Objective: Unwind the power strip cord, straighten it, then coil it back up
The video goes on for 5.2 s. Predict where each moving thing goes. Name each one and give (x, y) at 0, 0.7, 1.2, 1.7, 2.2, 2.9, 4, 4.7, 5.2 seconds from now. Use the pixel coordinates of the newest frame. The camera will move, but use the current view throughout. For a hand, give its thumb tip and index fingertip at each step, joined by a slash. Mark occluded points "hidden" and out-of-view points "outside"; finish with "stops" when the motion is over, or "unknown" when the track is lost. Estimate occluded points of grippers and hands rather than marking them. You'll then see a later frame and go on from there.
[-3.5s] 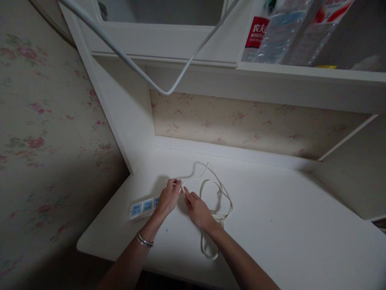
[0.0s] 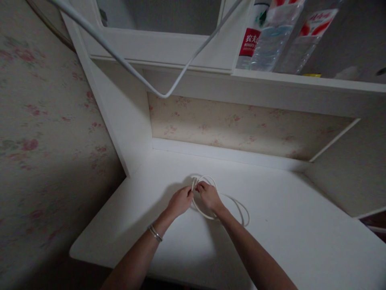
white power strip with blue sockets and cord: (193, 197) (192, 201) (191, 187) (162, 206) (168, 210) (171, 212) (166, 211) (163, 203) (158, 188)
left hand: (192, 191)/(195, 193) (190, 185)/(193, 187) (183, 183)/(181, 187) (177, 174)/(176, 178) (181, 180)/(185, 180) (186, 180)/(187, 178) (186, 179)/(188, 184) (175, 173)/(176, 176) (165, 165)/(166, 169)
right hand: (199, 186)/(194, 187) (197, 185)/(196, 184) (243, 179)/(246, 187) (257, 208)/(252, 207) (197, 187)/(200, 195) (183, 174)/(180, 177) (190, 179)/(187, 174) (213, 172)/(214, 173) (193, 170)/(192, 173)

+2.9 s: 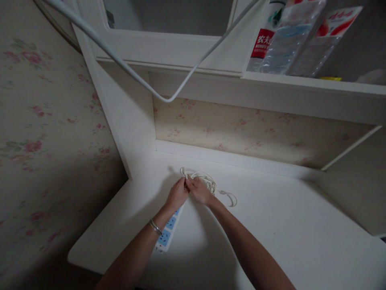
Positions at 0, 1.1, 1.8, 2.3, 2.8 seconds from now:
white power strip with blue sockets and cord: (173, 220) (167, 218) (165, 209) (160, 192) (158, 180)
left hand: (188, 186)/(190, 184) (189, 185)/(191, 190) (177, 177)/(178, 180) (168, 168)/(168, 173) (171, 164)/(172, 165)
right hand: (186, 180)/(183, 183) (193, 185)/(190, 180) (217, 179)/(219, 180) (196, 175)/(196, 178) (192, 166)/(191, 165)

